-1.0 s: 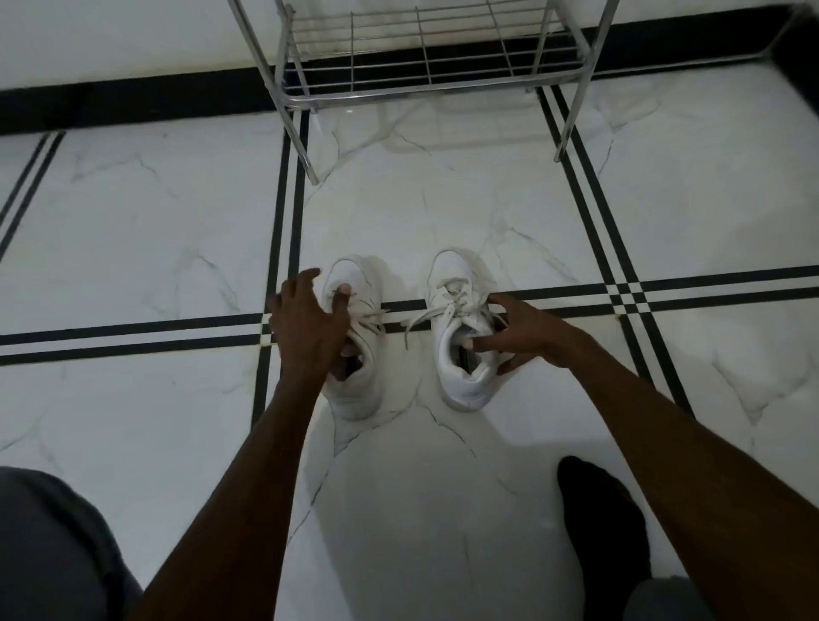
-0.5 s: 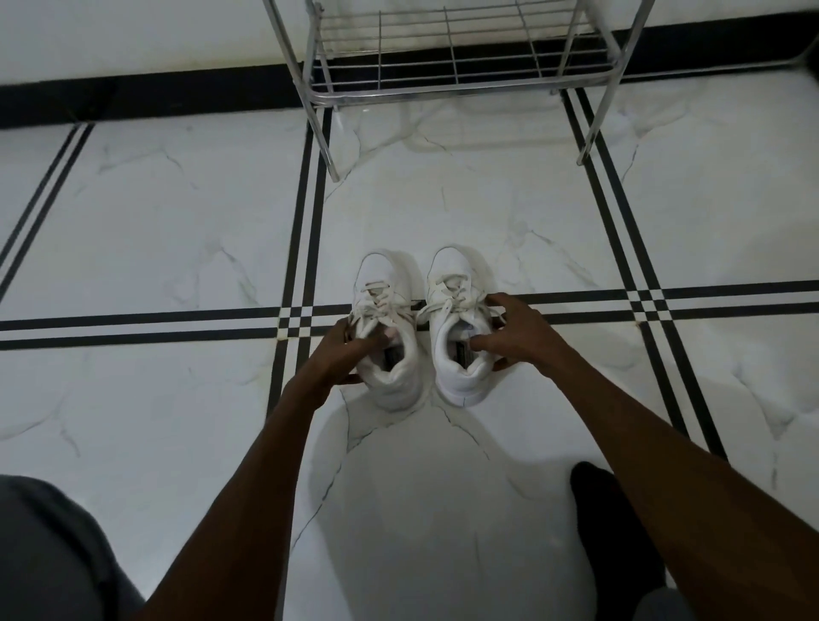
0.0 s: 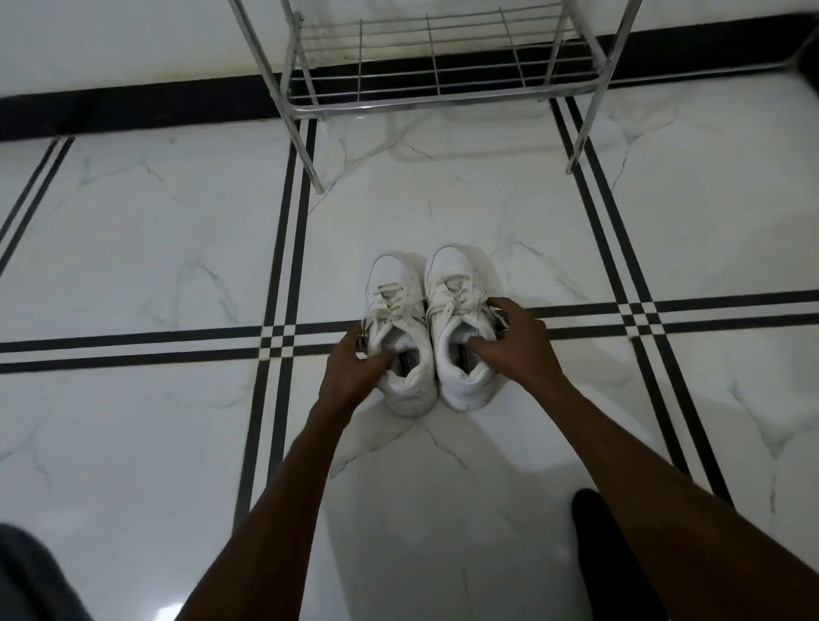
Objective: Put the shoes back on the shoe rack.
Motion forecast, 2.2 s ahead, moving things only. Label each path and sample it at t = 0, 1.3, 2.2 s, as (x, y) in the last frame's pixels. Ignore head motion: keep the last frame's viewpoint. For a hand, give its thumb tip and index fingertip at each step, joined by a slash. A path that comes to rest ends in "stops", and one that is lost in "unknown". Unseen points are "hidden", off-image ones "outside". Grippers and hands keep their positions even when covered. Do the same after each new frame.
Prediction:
white sneaker (left shoe): (398, 333) outside outside
white sneaker (right shoe): (458, 328) outside outside
left hand: (395, 356)/(384, 331) outside outside
right hand: (466, 340)/(483, 305) outside outside

